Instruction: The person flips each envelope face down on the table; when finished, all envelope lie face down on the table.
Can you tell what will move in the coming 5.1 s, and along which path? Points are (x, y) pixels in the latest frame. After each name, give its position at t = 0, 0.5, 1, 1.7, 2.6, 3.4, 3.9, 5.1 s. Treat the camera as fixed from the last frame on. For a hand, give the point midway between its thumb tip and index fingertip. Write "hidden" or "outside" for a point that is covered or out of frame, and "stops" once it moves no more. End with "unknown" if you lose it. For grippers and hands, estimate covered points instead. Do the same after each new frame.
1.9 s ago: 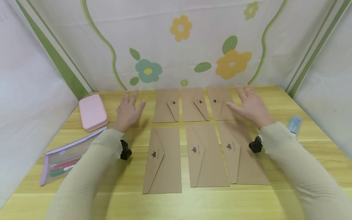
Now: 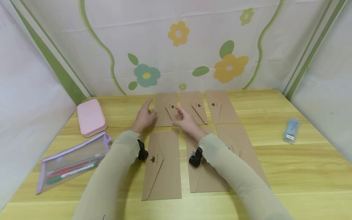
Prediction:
brown paper envelope: (166, 109) (166, 109) (166, 110) (162, 108) (154, 106) (157, 104) (158, 103) (162, 102)
left hand: (153, 104) (155, 111) (153, 113) (148, 109) (143, 102) (153, 96) (154, 96) (160, 96)
right hand: (173, 115) (174, 118) (173, 118) (170, 118) (160, 119) (156, 116) (151, 109) (160, 113)

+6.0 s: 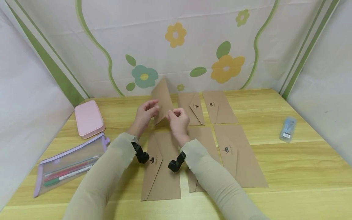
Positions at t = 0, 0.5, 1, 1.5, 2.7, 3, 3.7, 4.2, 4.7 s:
brown paper envelope: (162, 101) (164, 101) (165, 101) (163, 103) (163, 110) stops
left hand: (157, 103) (151, 108) (151, 111) (148, 111) (150, 116) (149, 117) (154, 112) (171, 111) (181, 112)
right hand: (170, 112) (172, 113) (173, 114) (173, 113) (174, 120) (175, 119) (185, 112) (198, 111) (204, 116)

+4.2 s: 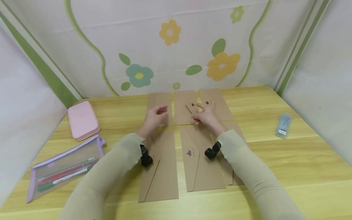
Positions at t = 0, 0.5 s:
left hand: (167, 110) (177, 111)
right hand: (194, 110) (200, 115)

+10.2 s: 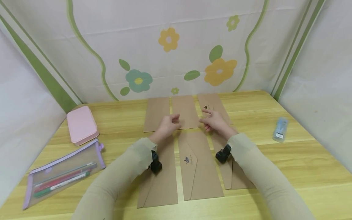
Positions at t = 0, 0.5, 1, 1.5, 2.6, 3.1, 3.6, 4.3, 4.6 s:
brown paper envelope: (213, 109) (213, 109) (213, 109) (213, 109) (212, 108) (206, 105) (200, 104) (196, 102) (196, 101)
left hand: (180, 120) (191, 118) (198, 119) (207, 121) (207, 116) (203, 112) (197, 110) (198, 106) (201, 104)
right hand: (201, 115) (213, 112) (225, 112) (231, 115) (229, 116) (219, 118) (209, 118) (202, 114) (201, 113)

